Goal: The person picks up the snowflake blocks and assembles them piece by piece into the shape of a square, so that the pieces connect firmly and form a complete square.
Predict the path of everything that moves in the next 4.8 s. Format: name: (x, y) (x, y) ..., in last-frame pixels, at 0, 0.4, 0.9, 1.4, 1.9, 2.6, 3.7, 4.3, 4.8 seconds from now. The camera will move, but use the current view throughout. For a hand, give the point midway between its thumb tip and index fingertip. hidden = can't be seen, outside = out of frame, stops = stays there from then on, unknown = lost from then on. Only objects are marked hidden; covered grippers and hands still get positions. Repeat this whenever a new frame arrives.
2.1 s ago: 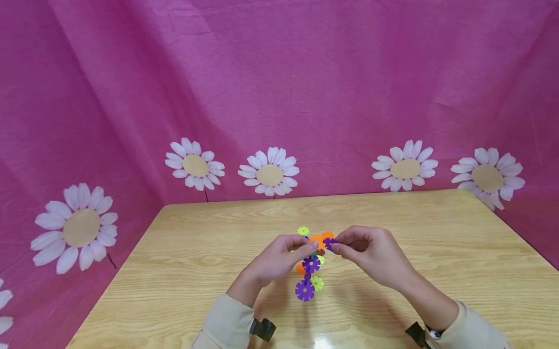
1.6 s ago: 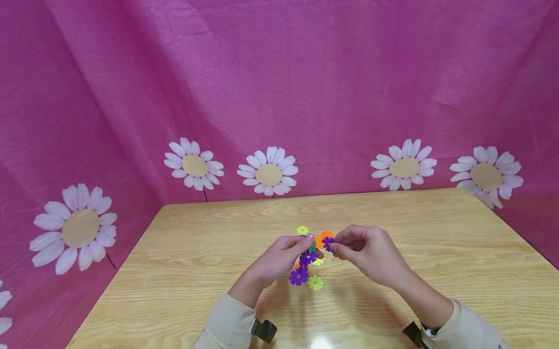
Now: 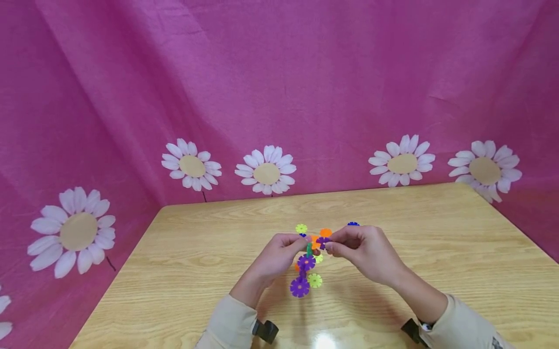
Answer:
chain of purple, green and orange snowflake blocks: (307, 263) (314, 267) (318, 278) (313, 279) stops
right hand: (327, 244) (328, 245) (326, 250) (335, 250) (357, 232) (368, 226) (336, 237) (336, 239) (334, 242)

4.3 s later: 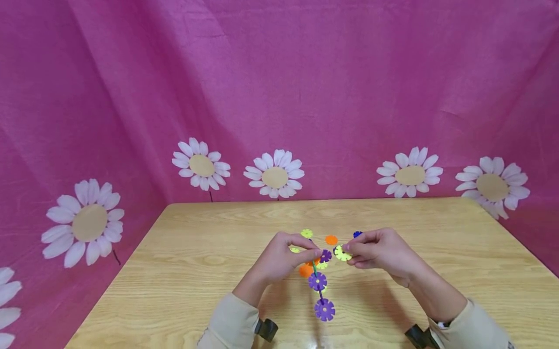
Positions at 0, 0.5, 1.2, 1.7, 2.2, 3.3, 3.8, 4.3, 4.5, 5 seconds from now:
chain of purple, green and orange snowflake blocks: (317, 281) (319, 283) (313, 280) (316, 279) (322, 280) (321, 303) (318, 300) stops
purple snowflake block: (326, 256) (327, 257) (321, 254) (323, 253) (325, 255) (317, 270) (313, 267) stops
yellow-green snowflake block: (342, 253) (338, 255) (332, 254) (333, 253) (333, 255) (329, 267) (326, 264) stops
right hand: (344, 245) (342, 248) (336, 247) (337, 245) (338, 245) (330, 257) (341, 251) (347, 253) (345, 249) (340, 249)

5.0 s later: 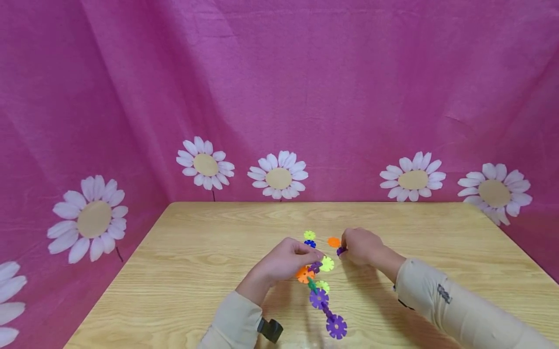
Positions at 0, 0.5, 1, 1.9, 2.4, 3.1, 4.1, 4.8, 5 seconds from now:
chain of purple, green and orange snowflake blocks: (319, 299) (318, 298) (318, 298) (317, 296) (314, 299) (311, 299) (303, 295) stops
purple snowflake block: (341, 251) (341, 251) (343, 255) (339, 257) (339, 258) (339, 260) (334, 260) stops

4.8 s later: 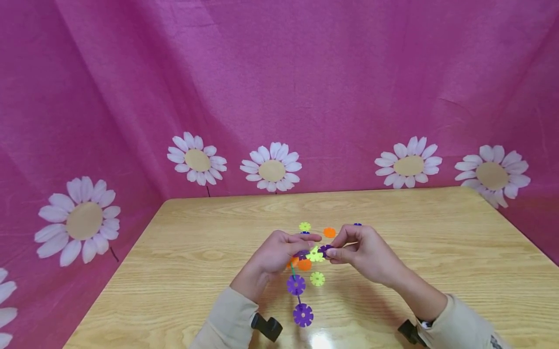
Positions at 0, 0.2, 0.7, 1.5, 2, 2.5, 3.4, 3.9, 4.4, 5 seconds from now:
chain of purple, green and orange snowflake blocks: (296, 285) (298, 286) (305, 292) (300, 298) (297, 300) (293, 297) stops
purple snowflake block: (302, 255) (303, 255) (304, 262) (300, 271) (298, 274) (294, 273) stops
yellow-green snowflake block: (315, 254) (316, 254) (317, 259) (312, 267) (311, 269) (307, 267) stops
purple snowflake block: (326, 251) (326, 250) (327, 255) (324, 261) (322, 264) (318, 263) stops
blue snowflake block: (357, 226) (357, 226) (357, 226) (357, 226) (357, 226) (357, 226) (355, 229) (353, 229) (346, 234) (332, 255)
left hand: (318, 242) (319, 241) (322, 245) (326, 253) (323, 258) (316, 259) (316, 258) stops
right hand: (333, 249) (333, 248) (333, 250) (327, 255) (339, 255) (359, 240) (357, 227) (357, 225) (350, 231) (334, 247)

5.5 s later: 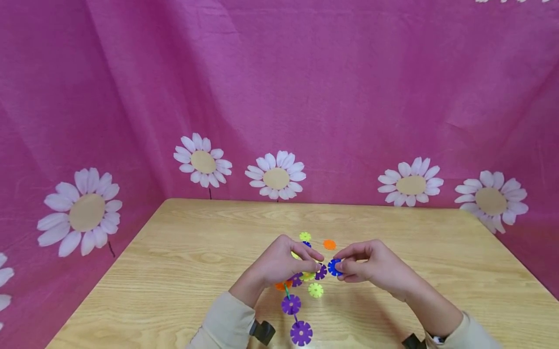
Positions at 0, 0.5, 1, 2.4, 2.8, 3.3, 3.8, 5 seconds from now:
chain of purple, green and orange snowflake blocks: (291, 304) (290, 304) (284, 299) (295, 307) (299, 307) (301, 326) (296, 330) (295, 327)
purple snowflake block: (296, 279) (298, 279) (294, 278) (301, 280) (301, 277) (297, 291) (294, 293) (292, 291)
yellow-green snowflake block: (308, 275) (310, 276) (306, 275) (312, 276) (313, 273) (309, 285) (306, 288) (303, 284)
blue snowflake block: (335, 268) (335, 269) (332, 270) (334, 268) (335, 268) (331, 275) (327, 276) (321, 273)
right hand: (337, 259) (336, 261) (333, 263) (333, 260) (334, 260) (329, 262) (327, 268) (330, 242)

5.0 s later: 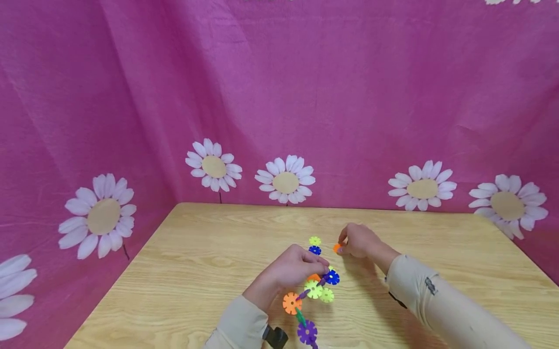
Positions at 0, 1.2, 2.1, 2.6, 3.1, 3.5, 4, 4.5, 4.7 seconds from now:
chain of purple, green and orange snowflake blocks: (307, 332) (310, 326) (311, 323) (315, 325) (336, 326) (352, 323) (352, 323) (345, 328) (346, 330)
purple snowflake block: (303, 296) (302, 290) (302, 290) (305, 291) (315, 295) (326, 302) (326, 297) (320, 300) (319, 305)
yellow-green snowflake block: (314, 289) (312, 283) (311, 281) (314, 282) (321, 283) (326, 286) (328, 284) (322, 287) (320, 292)
purple snowflake block: (322, 282) (321, 275) (319, 272) (322, 273) (324, 271) (327, 273) (329, 273) (324, 276) (322, 279)
blue snowflake block: (332, 277) (329, 270) (327, 267) (329, 267) (328, 264) (328, 262) (331, 262) (327, 266) (325, 270)
orange snowflake block: (338, 248) (345, 259) (346, 274) (343, 273) (342, 268) (341, 265) (343, 263) (339, 268) (337, 270)
left hand: (330, 266) (327, 258) (326, 257) (328, 258) (329, 258) (329, 258) (332, 257) (334, 255) (335, 259)
right hand: (340, 246) (348, 256) (350, 269) (346, 271) (344, 266) (346, 263) (346, 261) (343, 264) (341, 264)

